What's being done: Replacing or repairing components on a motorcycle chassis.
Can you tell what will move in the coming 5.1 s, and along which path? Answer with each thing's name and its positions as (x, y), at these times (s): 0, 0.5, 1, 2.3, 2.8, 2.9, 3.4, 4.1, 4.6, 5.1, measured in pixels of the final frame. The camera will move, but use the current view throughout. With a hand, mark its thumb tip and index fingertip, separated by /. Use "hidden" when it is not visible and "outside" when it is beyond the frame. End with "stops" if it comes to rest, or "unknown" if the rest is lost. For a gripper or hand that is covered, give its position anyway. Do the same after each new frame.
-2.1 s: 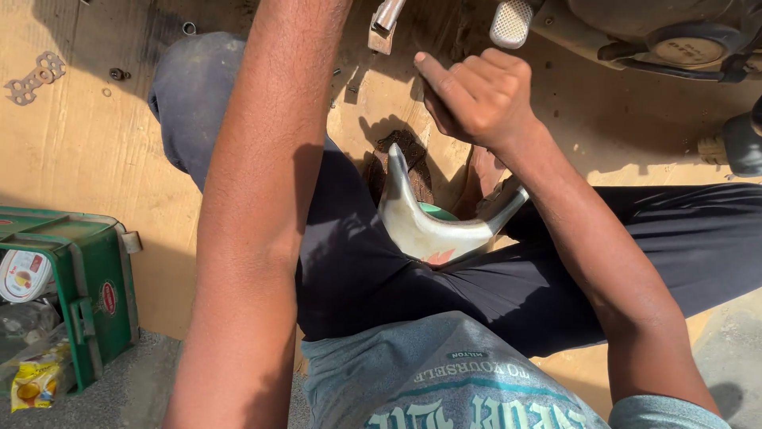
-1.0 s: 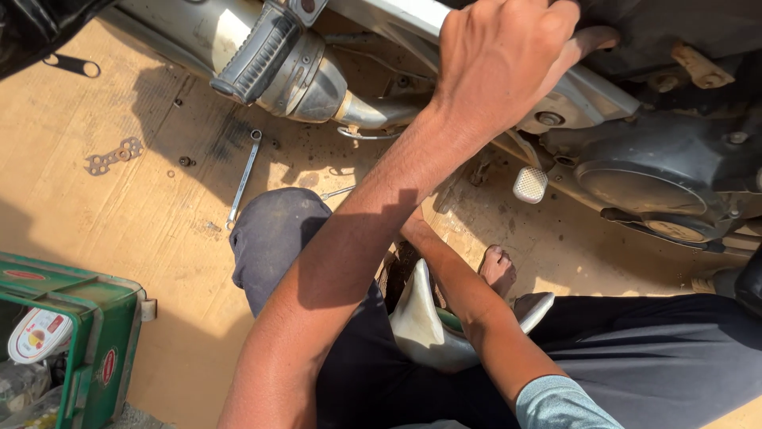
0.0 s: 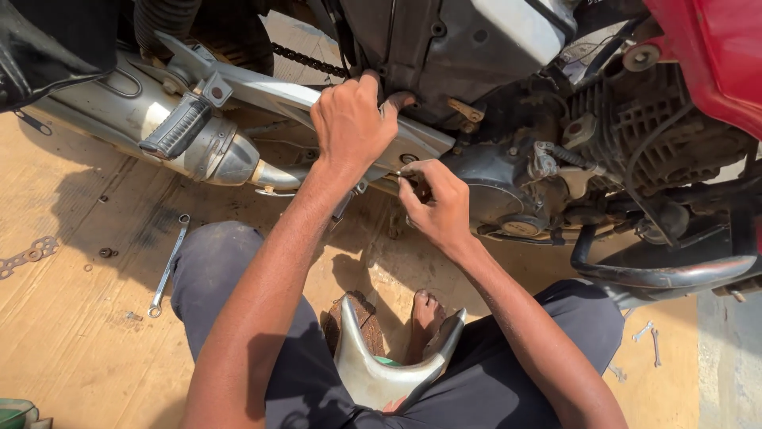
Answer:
small dark screw: (395, 174) (412, 116) (415, 109) hidden (416, 106) (414, 108) (412, 111) (412, 108) stops
left hand: (398, 94)/(370, 102) (393, 85)/(364, 88) (396, 90)/(371, 94) (399, 110)/(362, 106) (400, 112)/(366, 98) (396, 112)/(364, 99) (385, 113)/(361, 103) (383, 100)/(363, 102) (386, 113)/(357, 104) (383, 110)/(364, 103)
right hand: (402, 181)/(409, 170) (410, 125)/(416, 121) (416, 119)/(417, 115) (422, 116)/(406, 131) (427, 111)/(407, 124) (425, 111)/(408, 122) (415, 117)/(402, 120) (415, 113)/(386, 125) (414, 112)/(397, 129) (412, 111)/(394, 130)

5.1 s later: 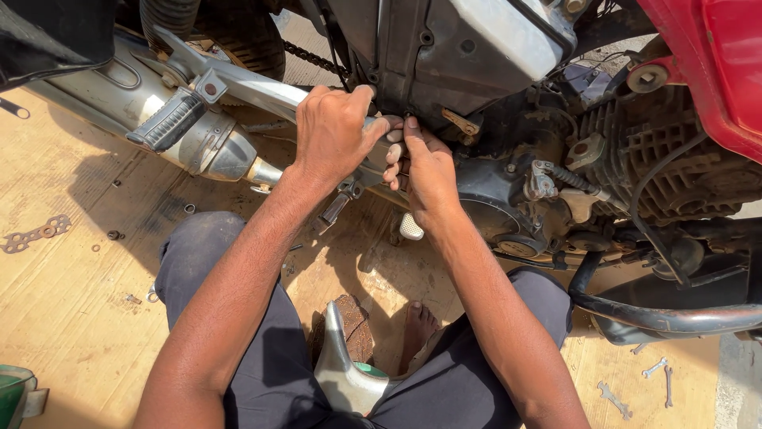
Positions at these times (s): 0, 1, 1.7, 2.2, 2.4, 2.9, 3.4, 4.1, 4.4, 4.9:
left hand: (383, 117)/(363, 109) (386, 119)/(369, 105) (389, 127)/(369, 122) (388, 122)/(366, 126) (388, 118)/(368, 125) (392, 120)/(371, 126) (393, 121)/(371, 128) (394, 128)/(377, 122) (399, 122)/(379, 112) (385, 128)/(379, 116)
right hand: (413, 120)/(394, 138) (413, 115)/(404, 128) (412, 121)/(403, 134) (414, 118)/(400, 131) (414, 116)/(399, 130) (416, 116)/(408, 128) (420, 119)/(410, 131) (421, 118)/(406, 130) (420, 117)/(405, 137) (423, 121)/(399, 126)

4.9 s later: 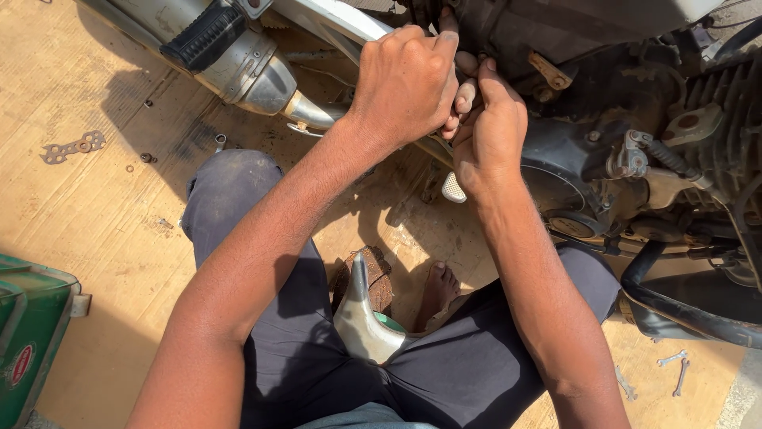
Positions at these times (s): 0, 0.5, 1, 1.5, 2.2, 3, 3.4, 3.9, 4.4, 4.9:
left hand: (443, 67)/(438, 51) (440, 69)/(443, 43) (448, 75)/(441, 50) (443, 81)/(441, 40) (443, 80)/(439, 42) (452, 39)/(436, 18) (472, 61)/(444, 70) (470, 67)/(456, 73) (466, 66)/(446, 68) (471, 72)/(457, 80)
right hand: (492, 63)/(461, 66) (495, 60)/(458, 62) (486, 63)/(461, 75) (492, 59)/(459, 71) (490, 63)/(455, 69) (499, 67)/(471, 80) (483, 83)/(468, 72) (481, 95)/(471, 94) (482, 89)/(468, 90) (487, 85)/(474, 84)

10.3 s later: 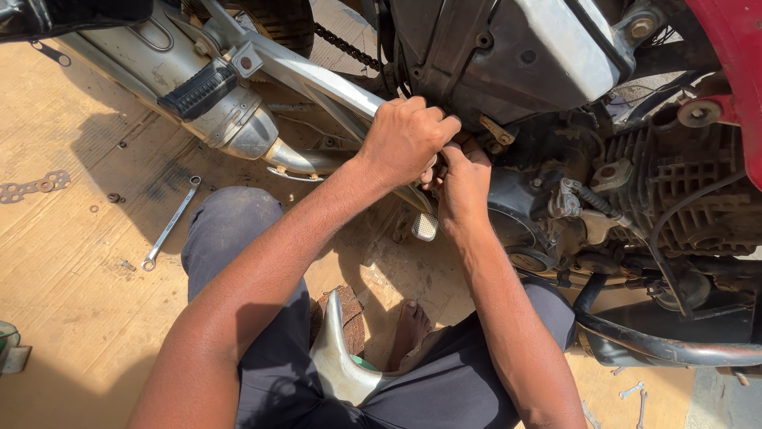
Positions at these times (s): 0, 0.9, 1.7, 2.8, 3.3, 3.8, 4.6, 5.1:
left hand: (437, 137)/(437, 130) (438, 128)/(428, 131) (441, 120)/(420, 127) (426, 129)/(427, 115) (392, 132)/(402, 123) (414, 144)/(406, 145) (362, 176)/(356, 175) (311, 181)/(314, 177)
right hand: (443, 143)/(438, 146) (443, 145)/(437, 147) (444, 136)/(435, 138) (423, 153)/(419, 163) (351, 254)/(340, 242) (349, 247)/(352, 244) (324, 245)/(322, 235) (313, 226)/(322, 222)

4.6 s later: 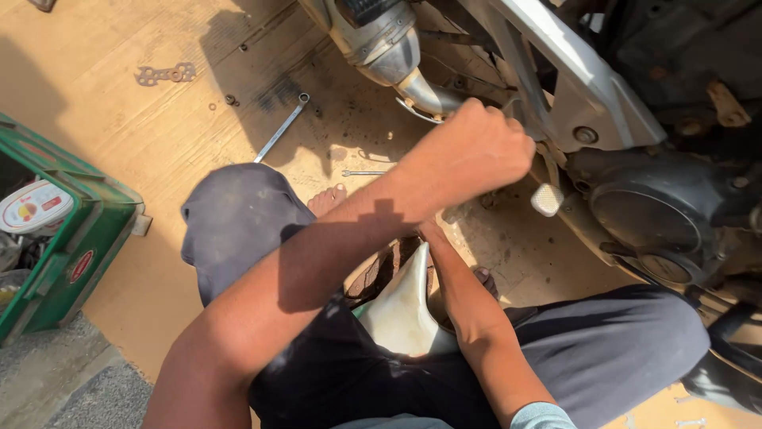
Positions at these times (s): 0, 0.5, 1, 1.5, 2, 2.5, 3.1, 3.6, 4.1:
small dark screw: hidden hidden (424, 183) (616, 132) (611, 127) (631, 84) (658, 26) (653, 29) hidden
left hand: (500, 148)/(495, 145) (428, 134)/(433, 130) (526, 33)/(509, 20) (618, 158)/(616, 118) (604, 140)/(606, 115) (676, 46)/(677, 31) (647, 34)/(647, 19) (639, 42)/(636, 29) (655, 26)/(624, 34)
right hand: (404, 198)/(403, 187) (407, 179)/(416, 177) (418, 192)/(426, 191) (596, 145)/(599, 137) (613, 133)/(620, 130) (727, 137)/outside (726, 129)/(743, 120) (719, 132)/(750, 118) (724, 131)/(752, 121)

